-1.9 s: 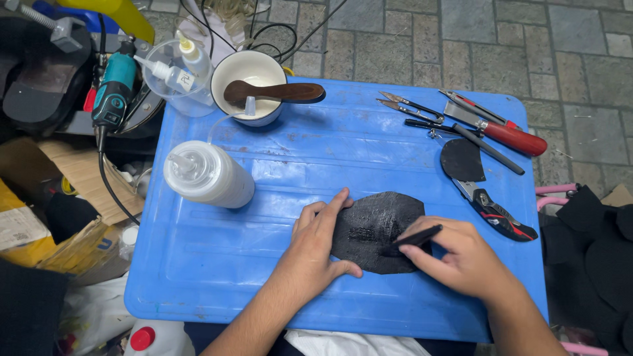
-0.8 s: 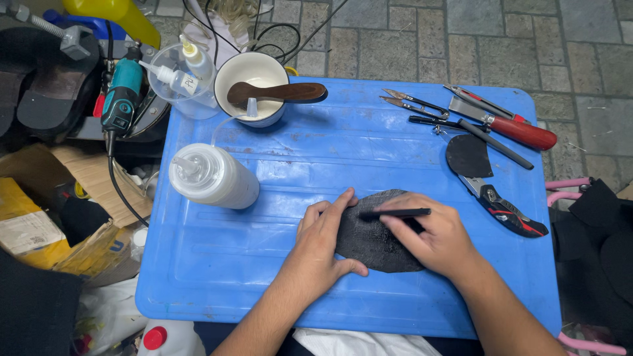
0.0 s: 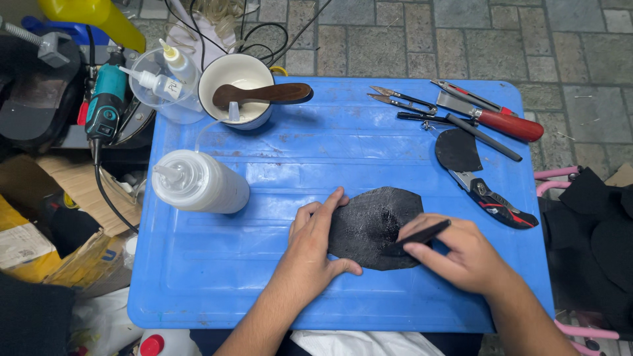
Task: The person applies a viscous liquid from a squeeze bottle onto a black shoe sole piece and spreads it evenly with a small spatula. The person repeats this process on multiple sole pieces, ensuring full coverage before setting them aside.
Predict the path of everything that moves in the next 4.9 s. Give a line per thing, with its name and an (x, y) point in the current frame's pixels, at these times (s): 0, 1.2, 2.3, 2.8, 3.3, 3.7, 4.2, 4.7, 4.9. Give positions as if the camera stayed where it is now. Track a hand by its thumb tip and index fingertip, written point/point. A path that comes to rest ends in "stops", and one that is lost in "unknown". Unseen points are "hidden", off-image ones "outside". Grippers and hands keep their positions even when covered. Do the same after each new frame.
black shoe sole piece: (376, 228) (399, 227) (386, 224) outside outside outside outside stops
black shoe sole piece: (613, 257) (613, 257) (613, 257) (613, 257) (613, 257) (613, 257) (613, 257) outside outside
small black spatula: (416, 238) (390, 227) (438, 232) (577, 259) (624, 280) (591, 286) outside outside outside
left hand: (363, 278)/(339, 189) (362, 279)/(338, 188) (337, 269)/(289, 199) (437, 184)/(422, 165) (571, 166)/(531, 161) (607, 175)/(579, 158) (461, 192)/(460, 193) (390, 185)/(393, 184) (401, 194)/(406, 186)
right hand: (409, 247)/(405, 237) (401, 239)/(394, 225) (445, 236)/(421, 223) (561, 248)/(559, 249) (607, 265)/(617, 275) (575, 266)/(577, 272) (618, 227)/(626, 238) outside outside

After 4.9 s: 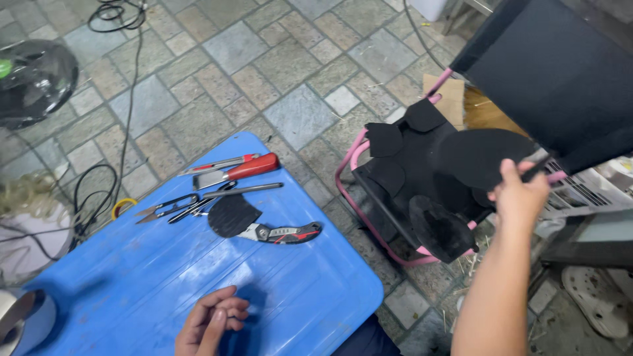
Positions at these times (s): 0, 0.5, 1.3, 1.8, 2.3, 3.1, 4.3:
black shoe sole piece: (483, 158) (219, 327) outside stops
small black spatula: (534, 170) (324, 306) (262, 300) outside (178, 337) outside (98, 352)
left hand: (221, 309)/(230, 290) (204, 352)/(208, 307) outside outside outside outside outside
right hand: (504, 162)/(516, 167) (302, 303)/(311, 299) (268, 284)/(252, 302) outside (150, 326)/(150, 315) outside/(53, 342) outside/(67, 320)

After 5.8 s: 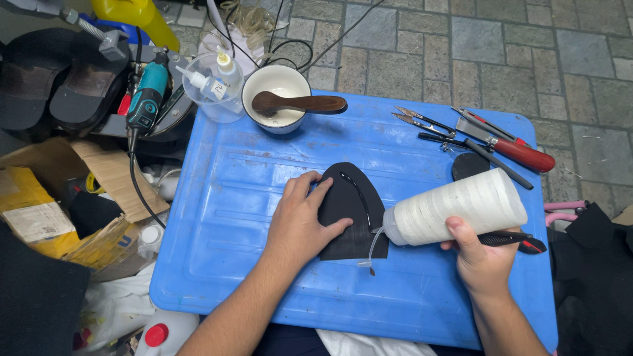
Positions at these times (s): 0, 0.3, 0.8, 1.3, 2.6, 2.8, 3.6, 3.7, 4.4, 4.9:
black shoe sole piece: (352, 214) (352, 214) (352, 214) (352, 214) (336, 248) (336, 248) (338, 249) (339, 250) (347, 252) (351, 252)
small black spatula: (493, 238) (487, 244) (478, 226) (414, 204) (413, 194) (401, 189) (400, 188) (414, 185) (398, 205) (399, 206)
translucent white squeeze bottle: (453, 210) (447, 215) (443, 198) (409, 156) (414, 123) stops
left hand: (348, 225)/(329, 181) (348, 224)/(328, 180) (326, 197)/(317, 176) (340, 212)/(323, 171) (341, 237)/(339, 193) (341, 238)/(339, 193) (342, 238)/(339, 194) (342, 239)/(339, 194) (345, 242)/(329, 200) (346, 243)/(326, 204)
right hand: (451, 218)/(460, 206) (447, 224)/(453, 214) (462, 199)/(449, 195) (451, 154)/(410, 151) (413, 192)/(409, 183) (398, 187)/(395, 180) (398, 187)/(398, 179) (401, 188)/(401, 180) (400, 203)/(399, 194) (400, 206)/(400, 197)

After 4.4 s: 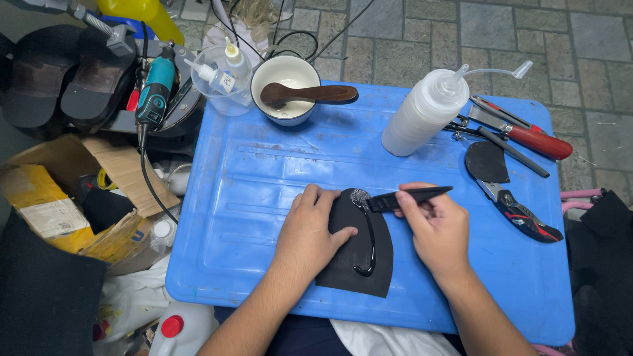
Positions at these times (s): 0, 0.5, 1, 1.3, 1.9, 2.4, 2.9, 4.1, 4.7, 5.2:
black shoe sole piece: (356, 244) (359, 244) (364, 246) (365, 246) (364, 248) (359, 248) (344, 236) stops
small black spatula: (408, 197) (408, 198) (408, 206) (412, 208) (414, 204) (404, 205) (397, 189) (398, 175) (418, 189) (421, 190)
left hand: (353, 234)/(337, 192) (354, 236)/(334, 197) (356, 235)/(326, 196) (356, 236)/(330, 199) (353, 238)/(315, 174) (346, 240)/(306, 177) (327, 235)/(292, 190) (327, 233)/(312, 197) (329, 234)/(313, 199) (331, 239)/(306, 210)
right hand: (409, 194)/(408, 186) (409, 197)/(409, 188) (413, 203)/(412, 192) (415, 207)/(414, 197) (413, 205)/(412, 194) (406, 204)/(403, 193) (390, 194)/(386, 184) (381, 181)/(382, 172) (401, 194)/(400, 184) (403, 192)/(403, 185)

